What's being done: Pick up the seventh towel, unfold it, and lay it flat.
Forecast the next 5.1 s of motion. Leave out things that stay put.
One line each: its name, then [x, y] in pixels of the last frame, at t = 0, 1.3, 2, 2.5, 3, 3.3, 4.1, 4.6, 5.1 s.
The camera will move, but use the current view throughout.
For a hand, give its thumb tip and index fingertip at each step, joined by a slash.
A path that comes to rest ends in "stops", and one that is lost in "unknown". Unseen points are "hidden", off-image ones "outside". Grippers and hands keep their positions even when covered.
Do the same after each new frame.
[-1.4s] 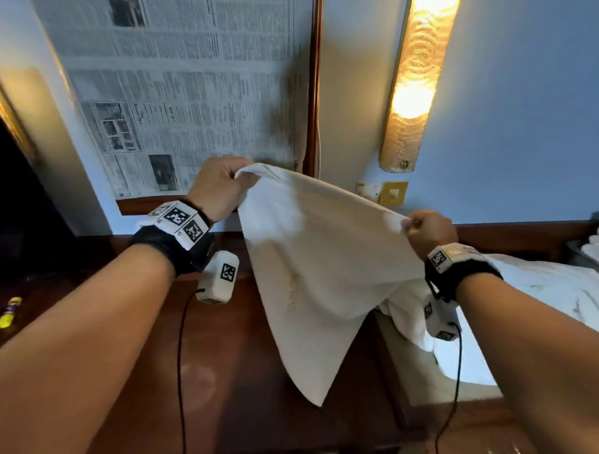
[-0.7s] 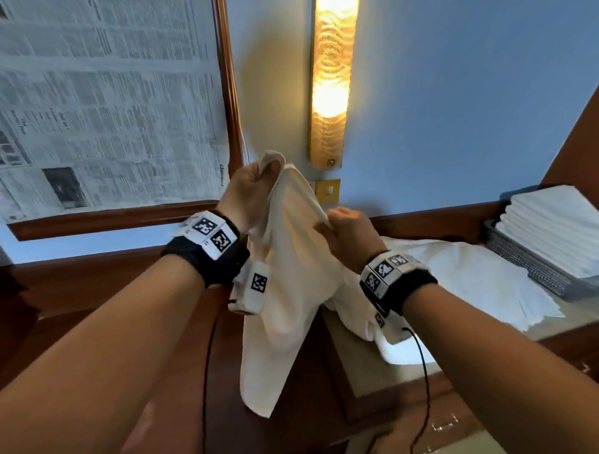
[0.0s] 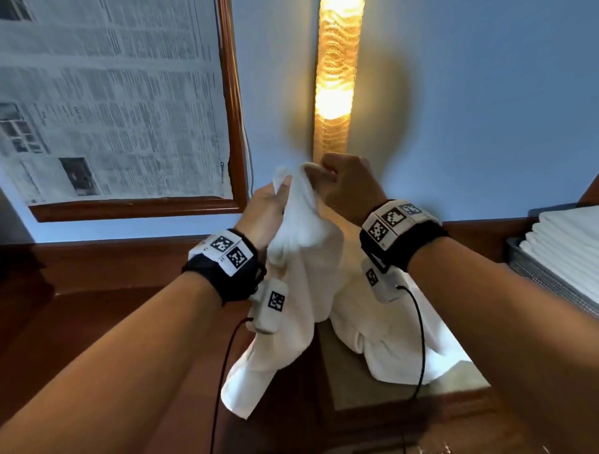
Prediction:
white towel with gold hotel lettering: [304, 281] outside outside outside outside outside outside outside outside
left hand: [292, 174]/[305, 200] outside outside outside outside outside outside outside outside
right hand: [306, 168]/[330, 184] [236, 348]/[226, 368] [97, 401]/[121, 405] outside [187, 252]/[135, 262] unknown

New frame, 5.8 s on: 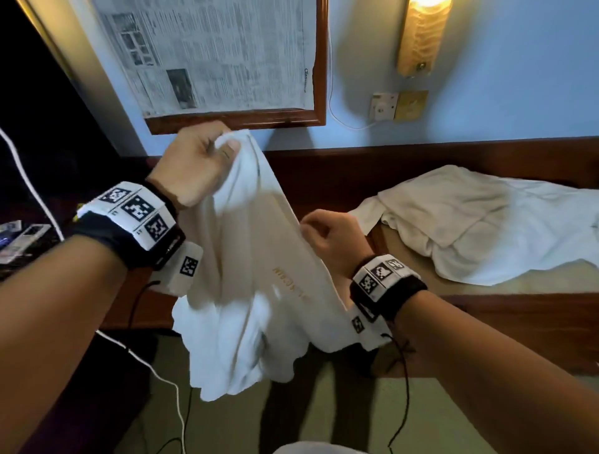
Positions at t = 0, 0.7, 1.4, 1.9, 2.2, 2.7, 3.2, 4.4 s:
white towel with gold hotel lettering: [257, 276] [236, 264] [222, 303] [241, 270] [287, 239] [316, 292] [283, 257] [239, 314]
left hand: [237, 139]/[229, 160] [206, 139]/[202, 156] [231, 176]/[232, 187] [244, 169]/[234, 189] [264, 218]/[263, 225] [304, 185]/[291, 205] [254, 226]/[245, 239] [131, 240]/[118, 237]
right hand: [305, 228]/[301, 229] [294, 284]/[298, 294] [328, 274]/[325, 258] [263, 143]/[267, 154] [292, 62]/[277, 63] [316, 218]/[308, 224] [304, 127]/[293, 130] [354, 237]/[348, 230]

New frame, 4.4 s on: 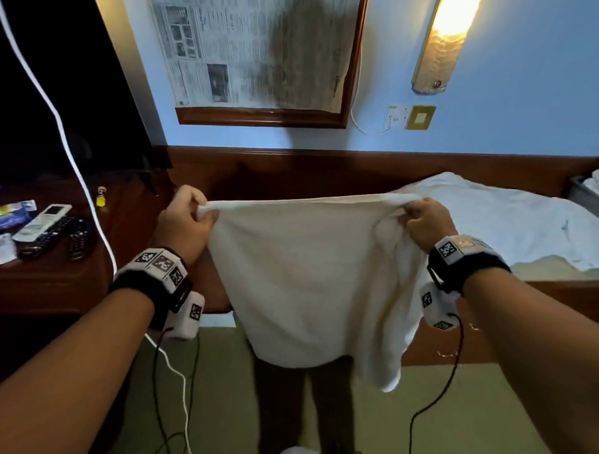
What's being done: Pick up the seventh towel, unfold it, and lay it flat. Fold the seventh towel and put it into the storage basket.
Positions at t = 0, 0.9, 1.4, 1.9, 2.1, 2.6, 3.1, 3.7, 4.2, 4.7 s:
white towel with gold hotel lettering: [314, 281] [285, 307] [272, 273] [281, 218] [284, 253] [275, 244] [273, 240] [272, 239] [270, 235] [269, 241]
left hand: [214, 212]/[205, 208] [114, 245]/[129, 256] unknown
right hand: [406, 220]/[398, 215] [440, 268]/[436, 263] [421, 214]/[418, 206] [376, 165]/[379, 160] [337, 222]/[344, 215] [321, 235]/[328, 224] [321, 244]/[330, 232] [322, 246]/[329, 233] [324, 267]/[333, 252] [358, 289]/[363, 281]

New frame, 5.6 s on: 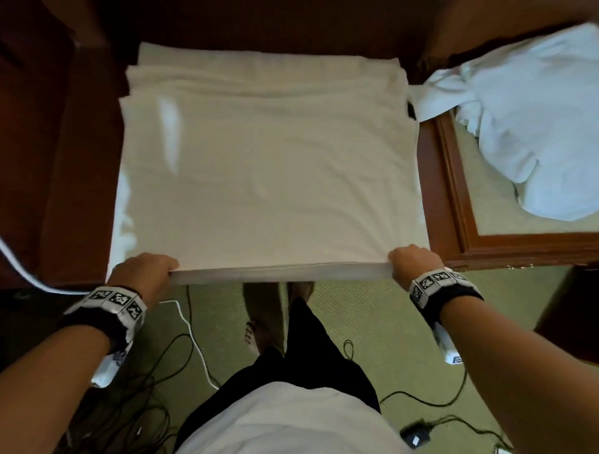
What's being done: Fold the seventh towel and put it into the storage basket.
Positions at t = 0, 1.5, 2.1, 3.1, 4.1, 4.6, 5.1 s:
white towel with gold hotel lettering: [270, 168] [275, 158] [275, 158] [275, 158] [279, 147] [276, 174] [282, 204]
left hand: [159, 278]/[173, 279] [232, 215]/[217, 188] [250, 214]/[232, 180] [212, 196]/[203, 190] [188, 78]/[187, 70] [157, 135]/[148, 133] [206, 263]/[212, 233]
right hand: [401, 266]/[398, 265] [322, 195]/[332, 171] [380, 179]/[393, 160] [331, 208]/[331, 189] [357, 83]/[360, 81] [399, 127]/[408, 125] [400, 252]/[384, 224]

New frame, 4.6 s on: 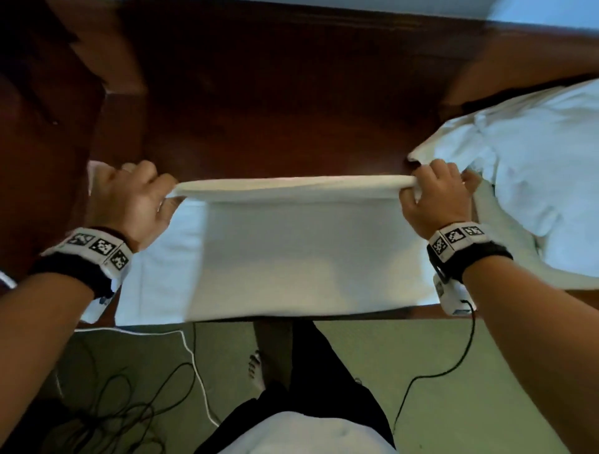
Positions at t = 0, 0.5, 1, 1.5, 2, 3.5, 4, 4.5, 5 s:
white towel with gold hotel lettering: [281, 243] [288, 261] [292, 235] [289, 236] [289, 236] [289, 236] [284, 235] [393, 158] [342, 209]
left hand: [170, 195]/[162, 191] [210, 312]/[218, 280] [215, 295]/[226, 263] [200, 287]/[212, 257] [172, 284]/[172, 261] [271, 249]/[254, 220] [266, 246]/[250, 218] [266, 255]/[262, 247] [258, 225]/[262, 208]
right hand: [409, 189]/[419, 186] [410, 309]/[395, 278] [418, 286]/[394, 252] [431, 291]/[418, 261] [353, 281]/[349, 268] [424, 248]/[427, 234] [407, 248]/[416, 245] [487, 87]/[497, 79] [324, 278]/[324, 255]

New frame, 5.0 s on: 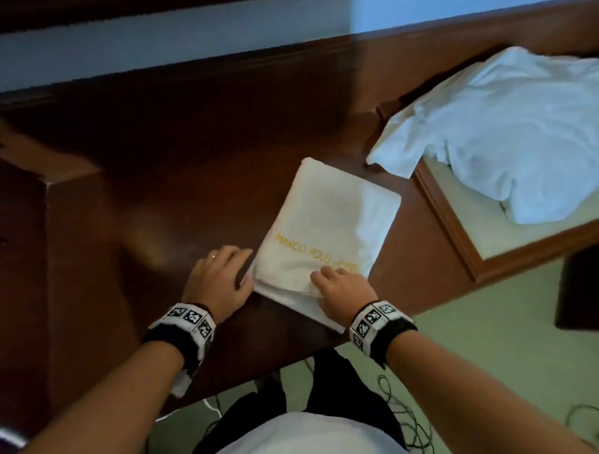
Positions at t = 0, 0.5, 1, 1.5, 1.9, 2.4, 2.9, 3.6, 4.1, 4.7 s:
white towel with gold hotel lettering: [325, 239] [333, 236] [329, 241] [326, 245] [326, 245] [326, 245] [335, 257] outside outside outside
left hand: [248, 279]/[246, 258] [277, 278]/[281, 266] [257, 301]/[268, 291] [297, 277]/[297, 239] [323, 227]/[323, 193] [300, 242]/[276, 213] [313, 263]/[291, 249] outside outside outside
right hand: [326, 306]/[320, 284] [373, 302]/[365, 284] [364, 327]/[360, 317] [337, 280]/[352, 253] [351, 227]/[360, 205] [359, 255]/[385, 238] [366, 277]/[382, 280] outside outside outside

